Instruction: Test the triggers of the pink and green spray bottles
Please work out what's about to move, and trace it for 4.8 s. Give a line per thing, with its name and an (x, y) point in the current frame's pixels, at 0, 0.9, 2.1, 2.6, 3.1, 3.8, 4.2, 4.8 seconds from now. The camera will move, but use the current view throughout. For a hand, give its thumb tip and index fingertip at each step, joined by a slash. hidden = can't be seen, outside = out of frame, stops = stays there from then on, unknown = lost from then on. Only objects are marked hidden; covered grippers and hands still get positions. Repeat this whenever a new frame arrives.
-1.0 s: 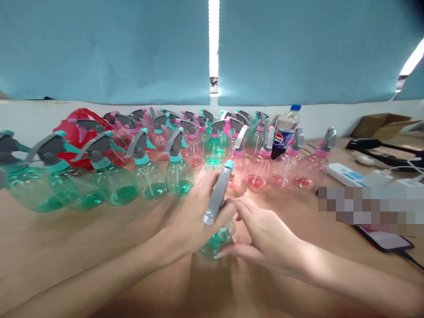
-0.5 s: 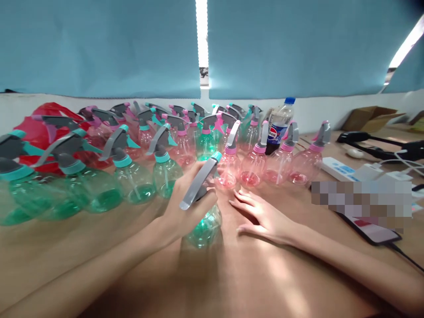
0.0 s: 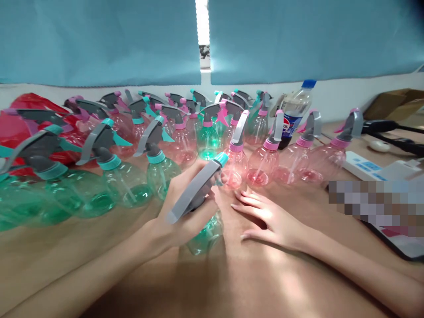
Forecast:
left hand: (215, 197)/(215, 188) (212, 200)/(218, 181) (213, 201)/(219, 178) (215, 200)/(217, 179) (213, 199)/(217, 181) (209, 200)/(213, 186) (209, 201)/(215, 196) (213, 200)/(217, 184)

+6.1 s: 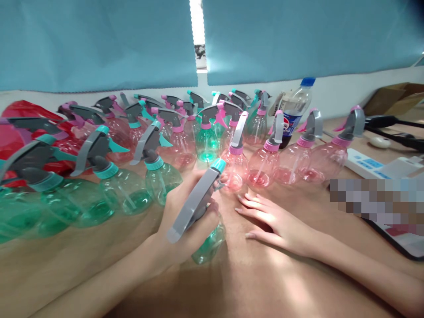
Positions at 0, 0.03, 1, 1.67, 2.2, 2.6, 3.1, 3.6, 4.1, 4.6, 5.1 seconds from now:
left hand: (215, 206)/(218, 191) (215, 206)/(218, 191) (209, 209)/(218, 203) (213, 204)/(220, 190) (215, 207)/(220, 192) (215, 207)/(218, 192) (218, 203)/(220, 192) (217, 202)/(217, 191) (213, 209)/(213, 202) (213, 208)/(214, 198) (215, 201)/(218, 191)

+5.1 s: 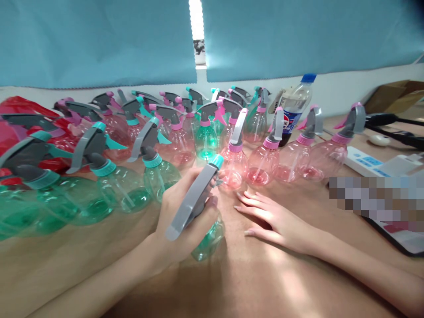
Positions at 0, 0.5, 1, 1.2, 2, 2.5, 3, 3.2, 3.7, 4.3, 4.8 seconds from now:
green spray bottle with gray head: (202, 209) (202, 210) (202, 210) (202, 210) (200, 216) (203, 213) (204, 214) (205, 213) (212, 215) (207, 216) (199, 180)
left hand: (213, 199)/(216, 189) (213, 199)/(216, 187) (214, 199)/(215, 189) (214, 198)/(216, 187) (209, 208)/(211, 211) (216, 202)/(220, 190) (215, 197)/(219, 192) (216, 195)/(219, 187) (224, 194)/(222, 173) (217, 216)/(198, 166) (175, 232)/(178, 215)

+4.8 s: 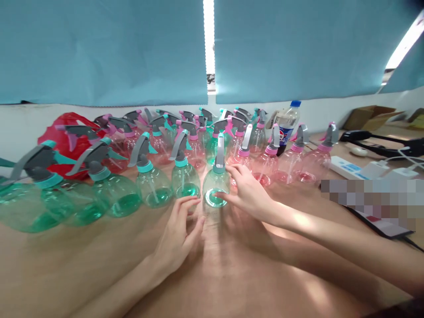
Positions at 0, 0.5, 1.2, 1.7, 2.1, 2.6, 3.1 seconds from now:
green spray bottle with gray head: (217, 177) (215, 169) (215, 165) stops
pink spray bottle with gray head: (242, 159) (242, 159) (242, 159) (242, 161) (242, 161) (252, 171) (265, 196)
left hand: (199, 217)/(202, 203) (200, 220)/(205, 212) (201, 218)/(204, 214) (216, 214)/(220, 211) (227, 218)/(230, 215) (243, 193)/(237, 185) (281, 190)/(270, 170)
right hand: (217, 194)/(220, 169) (212, 181)/(219, 161) (251, 172)/(250, 165) (235, 166)/(243, 151) (236, 167)/(243, 157) (248, 178)/(249, 163) (252, 222)/(251, 191)

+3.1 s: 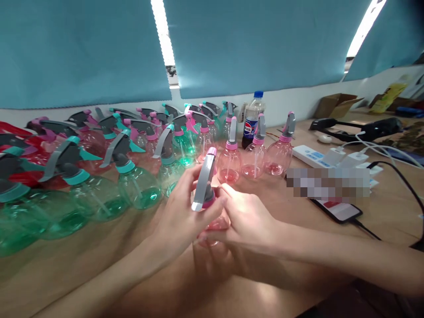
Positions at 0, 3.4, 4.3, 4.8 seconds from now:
pink spray bottle with gray head: (211, 202) hidden (182, 197) hidden
right hand: (198, 233)/(204, 197) (220, 229)/(208, 205) stops

